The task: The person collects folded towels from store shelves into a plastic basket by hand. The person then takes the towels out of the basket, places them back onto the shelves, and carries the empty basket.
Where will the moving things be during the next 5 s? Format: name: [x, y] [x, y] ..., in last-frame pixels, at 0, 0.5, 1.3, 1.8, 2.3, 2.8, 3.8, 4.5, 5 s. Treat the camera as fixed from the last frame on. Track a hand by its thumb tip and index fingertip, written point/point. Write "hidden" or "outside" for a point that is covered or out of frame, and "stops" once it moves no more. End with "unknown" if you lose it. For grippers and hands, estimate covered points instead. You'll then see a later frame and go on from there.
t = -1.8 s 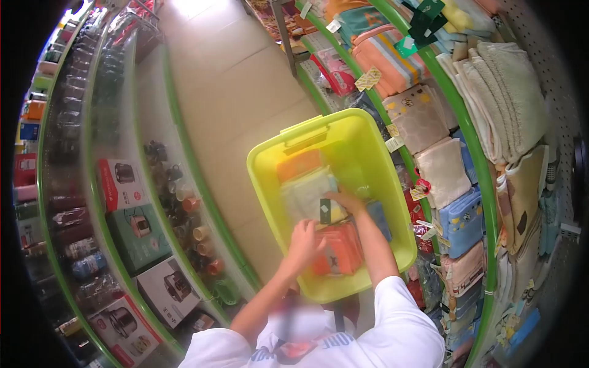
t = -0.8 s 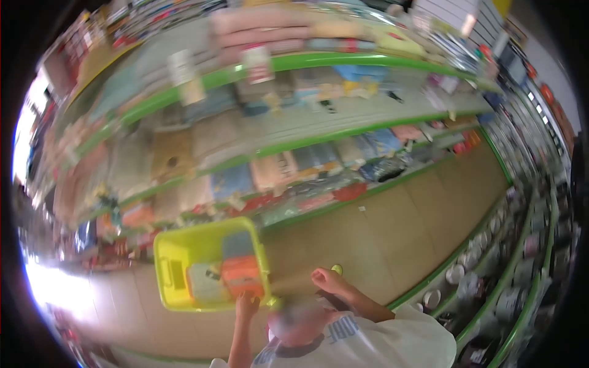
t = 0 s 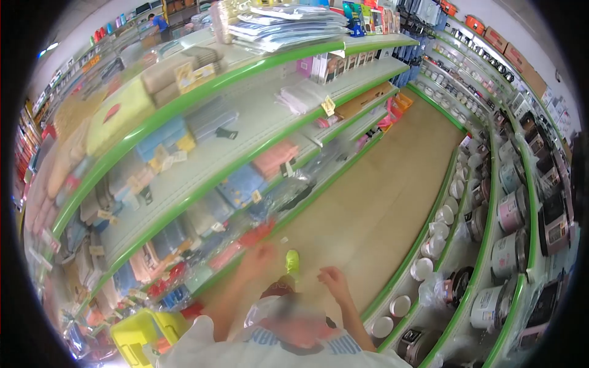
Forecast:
stack of plain white towels: [302, 97] [302, 97] [308, 97] [312, 106] [289, 224] [238, 306] [148, 353] [145, 337] [147, 333]
left hand: [272, 253]/[273, 248] [291, 101]/[281, 103] [301, 92]/[291, 99] [307, 103]/[301, 111] [294, 240]/[284, 237] [244, 322]/[240, 319] [145, 364]/[144, 362] [139, 337]/[141, 339] [142, 337]/[145, 337]
right hand: [324, 274]/[322, 271] [347, 162]/[344, 161] [317, 84]/[320, 89] [325, 94]/[318, 98] [294, 197]/[282, 205] [226, 286]/[224, 288] [138, 342]/[142, 338] [153, 358]/[155, 356] [155, 359]/[157, 357]

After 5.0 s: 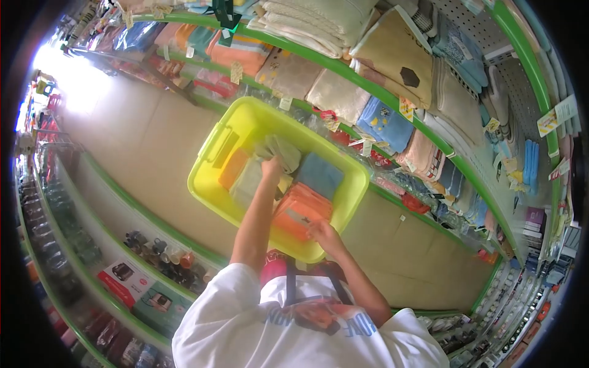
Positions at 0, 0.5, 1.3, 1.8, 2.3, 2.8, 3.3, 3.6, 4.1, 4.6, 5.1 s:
stack of coral towels with gray stripe: [303, 212] [303, 212] [300, 211] [299, 211] [305, 216] [321, 255] [328, 274] [327, 269] [359, 269] [442, 251] [499, 175]
left hand: [279, 156]/[277, 157] [260, 182]/[255, 179] [275, 215]/[267, 199] [278, 214]/[266, 198] [289, 221]/[281, 190] [297, 212]/[307, 205] [311, 262]/[320, 248] [307, 265]/[319, 249] [343, 261]/[347, 248] [456, 247]/[441, 226] [490, 181]/[486, 170]
right hand: [311, 230]/[310, 226] [322, 233]/[322, 229] [306, 221]/[319, 193] [302, 223]/[313, 198] [313, 221]/[316, 201] [350, 266]/[336, 242] [347, 278]/[342, 255] [390, 252]/[363, 245] [389, 283]/[382, 269] [450, 266]/[445, 256] [513, 182]/[505, 175]

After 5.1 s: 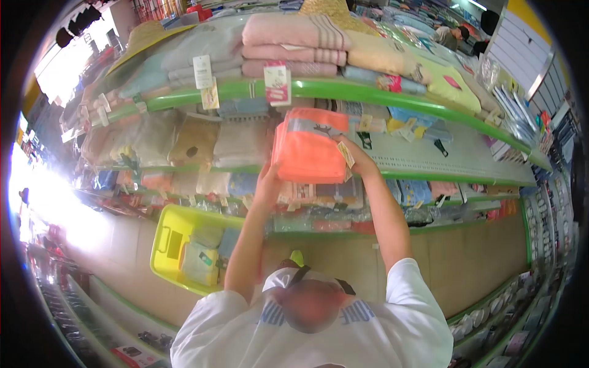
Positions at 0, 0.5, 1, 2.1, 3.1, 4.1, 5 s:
stack of coral towels with gray stripe: [311, 147] [303, 142] [311, 141] [304, 142] [306, 137] [301, 139] [301, 139]
left hand: [276, 162]/[280, 157] [282, 162]/[290, 165] [274, 159]/[278, 157] [279, 144]/[284, 152] [292, 148]/[283, 149] [264, 304]/[264, 303] [184, 256]/[179, 254]
right hand: [336, 137]/[326, 141] [329, 124]/[320, 126] [320, 156]/[316, 158] [328, 133]/[334, 138] [328, 138]/[324, 140] [343, 177]/[341, 176] [201, 268]/[210, 269]

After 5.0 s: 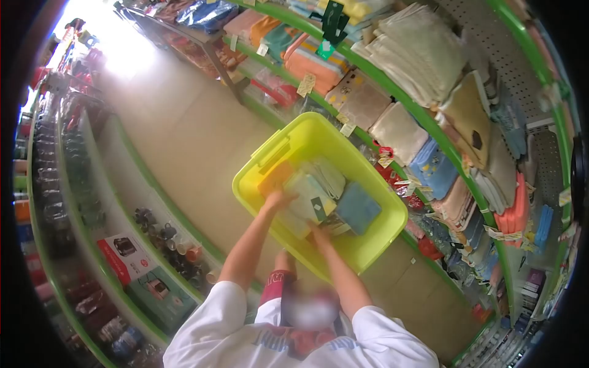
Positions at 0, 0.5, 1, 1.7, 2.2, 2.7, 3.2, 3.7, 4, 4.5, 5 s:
stack of white towels with yellow edge: [304, 202] [307, 201] [310, 214] [391, 318] [436, 334] [525, 274] [524, 252] [525, 250] [530, 257] [526, 247] [528, 249]
left hand: [300, 197]/[284, 183] [302, 188]/[296, 176] [309, 201]/[295, 195] [398, 319]/[394, 298] [450, 338]/[450, 311] [541, 273]/[540, 256] [537, 241]/[542, 227] [535, 252]/[542, 245] [520, 264]/[536, 254] [514, 254]/[534, 252] [516, 264]/[535, 259]
right hand: [309, 221]/[313, 222] [313, 213]/[309, 212] [319, 229]/[313, 224] [390, 336]/[389, 323] [429, 348]/[432, 336] [517, 289]/[517, 280] [525, 266]/[520, 258] [511, 253]/[518, 245] [509, 274]/[506, 267] [514, 272]/[522, 266] [529, 262]/[530, 254]

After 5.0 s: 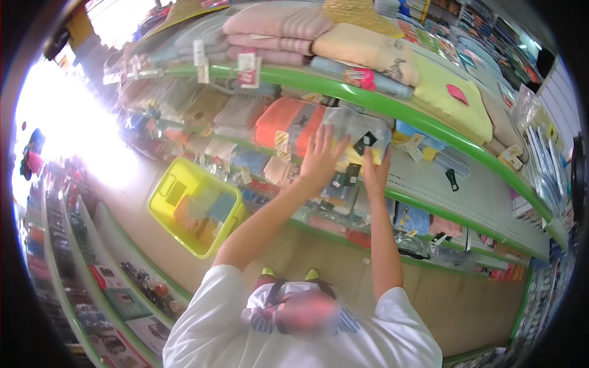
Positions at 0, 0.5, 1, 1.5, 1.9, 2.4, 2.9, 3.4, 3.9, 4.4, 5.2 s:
stack of blue and pink towels: [222, 207] [222, 207] [222, 207] [222, 207] [222, 204] [185, 208] [224, 263] [310, 319] [395, 256] [412, 177] [412, 161]
left hand: [333, 163]/[347, 135] [216, 280]/[210, 271] [190, 246]/[190, 243] [216, 212]/[218, 217] [216, 205]/[210, 209] [167, 210]/[165, 201] [166, 268]/[195, 238] [299, 308]/[308, 282] [391, 250]/[385, 209] [403, 176]/[409, 144] [380, 182]/[398, 152]
right hand: [372, 150]/[388, 146] [370, 155]/[379, 153] [248, 236]/[253, 234] [200, 220]/[202, 219] [200, 218]/[203, 218] [195, 217]/[207, 217] [251, 291]/[251, 270] [329, 337]/[327, 325] [422, 267]/[417, 254] [439, 166]/[430, 165] [430, 171]/[441, 154]

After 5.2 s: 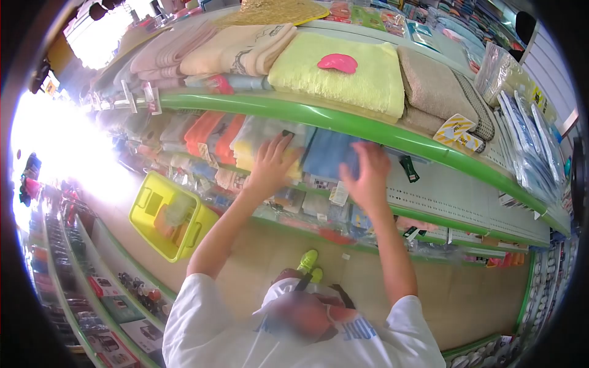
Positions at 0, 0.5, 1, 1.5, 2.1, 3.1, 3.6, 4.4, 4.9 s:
stack of plain white towels: [177, 212] [177, 212] [177, 212] [177, 212] [177, 210] [179, 224] [170, 219] [140, 220] [168, 264]
left hand: [292, 182]/[303, 148] [282, 197]/[275, 170] [188, 294]/[192, 295] [157, 251]/[158, 250] [168, 211]/[170, 217] [172, 221]/[166, 220] [162, 223]/[160, 217] [131, 213]/[139, 214] [160, 259]/[163, 253]
right hand: [345, 165]/[358, 143] [319, 184]/[320, 154] [260, 239]/[268, 228] [166, 242]/[168, 240] [188, 212]/[189, 214] [181, 225]/[189, 223] [170, 222]/[176, 215] [144, 221]/[146, 210] [166, 278]/[173, 261]

